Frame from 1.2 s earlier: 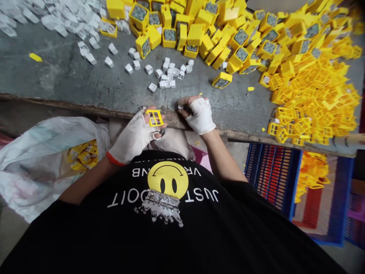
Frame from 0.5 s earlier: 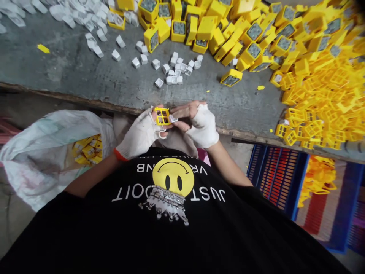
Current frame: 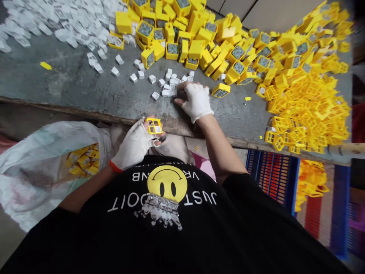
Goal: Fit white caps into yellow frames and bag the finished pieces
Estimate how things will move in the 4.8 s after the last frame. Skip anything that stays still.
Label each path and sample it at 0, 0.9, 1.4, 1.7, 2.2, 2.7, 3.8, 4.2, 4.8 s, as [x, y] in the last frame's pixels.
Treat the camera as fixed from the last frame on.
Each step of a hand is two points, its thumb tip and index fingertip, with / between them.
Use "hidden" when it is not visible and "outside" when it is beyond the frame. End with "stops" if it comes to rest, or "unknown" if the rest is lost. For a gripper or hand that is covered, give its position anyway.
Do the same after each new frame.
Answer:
yellow four-slot frame: [155, 126] [162, 142] [144, 128] [145, 127] [144, 126] [144, 124] [155, 126] [154, 128] [159, 128]
yellow housing with grey inserts: [221, 91] [221, 91] [221, 91] [221, 91] [221, 91] [221, 91] [206, 106] [204, 106] [174, 123]
small white cap: [158, 129] [165, 145] [148, 132] [149, 131] [148, 129] [148, 126] [158, 130] [157, 132] [163, 131]
small white cap: hidden [160, 139] [141, 124] [141, 124] [140, 123] [140, 121] [151, 123] [150, 125] [156, 123]
small white cap: hidden hidden [156, 95] [148, 123] [146, 122] [146, 119] [157, 123] [156, 125] [162, 124]
small white cap: hidden hidden hidden hidden [164, 94] [164, 94] [152, 130] [151, 131] [156, 130]
left hand: [151, 117]/[153, 118] [161, 127]/[164, 136] [135, 119]/[144, 121] [142, 122]/[142, 121] [141, 121]/[140, 119] [137, 119]/[141, 116] [151, 122]/[155, 118] stops
right hand: [177, 98]/[177, 90] [166, 141]/[155, 138] [160, 95]/[156, 94] [149, 127]/[148, 126] [168, 98]/[170, 93] [160, 96]/[167, 91] [205, 116]/[205, 105] [204, 113]/[202, 96] [170, 136]/[168, 110]

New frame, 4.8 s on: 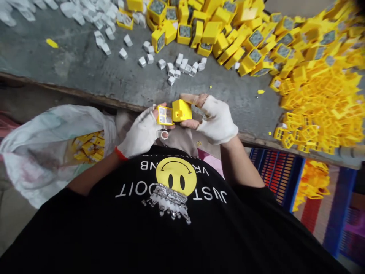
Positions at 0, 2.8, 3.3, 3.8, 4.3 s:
yellow four-slot frame: hidden [271, 87] [162, 109] [163, 108] [170, 114]
small white cap: hidden hidden hidden [179, 102] [174, 118]
right hand: [177, 124]/[176, 98] [276, 71]/[271, 87] [181, 100]/[180, 98] [178, 96]/[181, 101] [175, 115]/[177, 120]

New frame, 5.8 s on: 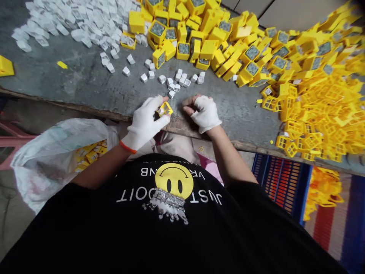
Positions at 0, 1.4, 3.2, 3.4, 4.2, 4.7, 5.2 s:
yellow four-slot frame: [165, 110] [158, 129] [159, 133] [162, 132] [158, 129] [161, 129] [164, 129]
small white cap: hidden [168, 124] [160, 130] [163, 129] [161, 125] [164, 125] [166, 125]
small white cap: hidden hidden hidden hidden [193, 98] [195, 101] [176, 128]
left hand: [168, 117]/[166, 101] [151, 119]/[156, 125] [150, 128]/[155, 126] [152, 128]/[156, 125] [157, 126]/[158, 125] [156, 121]/[159, 122] [161, 122]/[161, 121]
right hand: [182, 108]/[184, 106] [167, 128]/[164, 124] [185, 102]/[174, 102] [190, 102]/[181, 99] [211, 100]/[205, 97] [193, 104]/[196, 99] [172, 130]/[174, 126]

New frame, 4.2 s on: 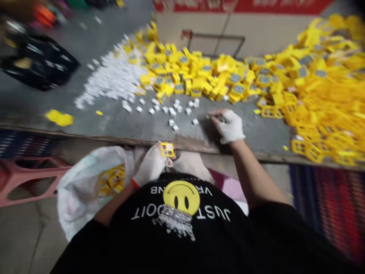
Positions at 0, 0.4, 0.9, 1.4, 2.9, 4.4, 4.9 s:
yellow four-slot frame: [167, 150] [169, 150] [171, 149] [166, 149] [172, 168] [153, 148] [154, 151]
yellow housing with grey inserts: [163, 100] [163, 100] [163, 100] [163, 100] [163, 100] [162, 99] [200, 119]
small white cap: [169, 147] [171, 146] [172, 146] [167, 145] [172, 163] [154, 145] [156, 147]
small white cap: [195, 122] [197, 124] [181, 148] [169, 150] [176, 167] [155, 149] [157, 152]
left hand: [166, 147]/[167, 147] [164, 144]/[167, 145] [168, 144]/[168, 143] [159, 143]/[163, 144] [172, 155]/[176, 158] [148, 143]/[151, 143] [150, 145]/[153, 145]
right hand: [211, 122]/[206, 119] [197, 126]/[199, 122] [178, 150]/[181, 147] [183, 133]/[183, 130] [173, 156]/[170, 153] [168, 102]/[161, 99] [195, 122]/[192, 116]

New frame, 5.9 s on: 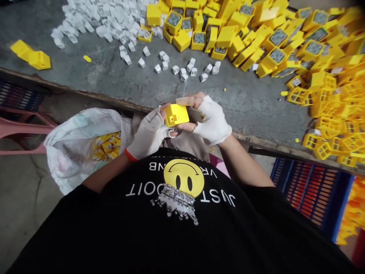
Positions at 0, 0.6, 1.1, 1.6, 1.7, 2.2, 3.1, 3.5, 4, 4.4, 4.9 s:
yellow four-slot frame: [167, 119] [169, 122] [146, 126] [127, 129] hidden hidden hidden hidden hidden hidden hidden
yellow housing with grey inserts: [178, 114] [171, 117] [139, 125] [119, 130] hidden hidden hidden hidden hidden hidden hidden
bunch of white caps: hidden hidden hidden hidden hidden [79, 25] [129, 59] [134, 59] [172, 78] [169, 73] [169, 73]

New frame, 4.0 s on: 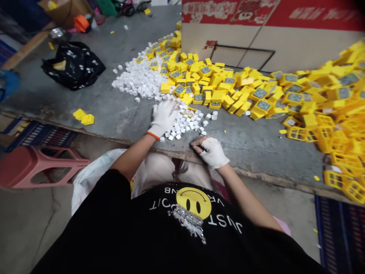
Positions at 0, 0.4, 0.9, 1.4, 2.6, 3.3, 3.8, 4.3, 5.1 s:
yellow four-slot frame: hidden hidden hidden [194, 107] [182, 162] [177, 166] [169, 162] [169, 170] [164, 162]
small white cap: hidden hidden hidden hidden [202, 128] [232, 140] stops
small white cap: hidden hidden hidden hidden hidden hidden [179, 153] [173, 164] [167, 158]
left hand: [174, 110]/[176, 104] [190, 113]/[192, 107] [192, 110]/[194, 105] [191, 115]/[194, 102] [178, 155]/[181, 154] [174, 158]/[177, 159] [166, 157]/[169, 154] [165, 165]/[167, 162] [160, 155]/[163, 155]
right hand: [193, 146]/[190, 147] [190, 146]/[188, 147] [188, 145]/[188, 147] [204, 136]/[199, 134] [201, 130]/[207, 132] [181, 147]/[180, 143] [175, 156]/[178, 153] [169, 168]/[173, 166] [185, 141]/[184, 139]

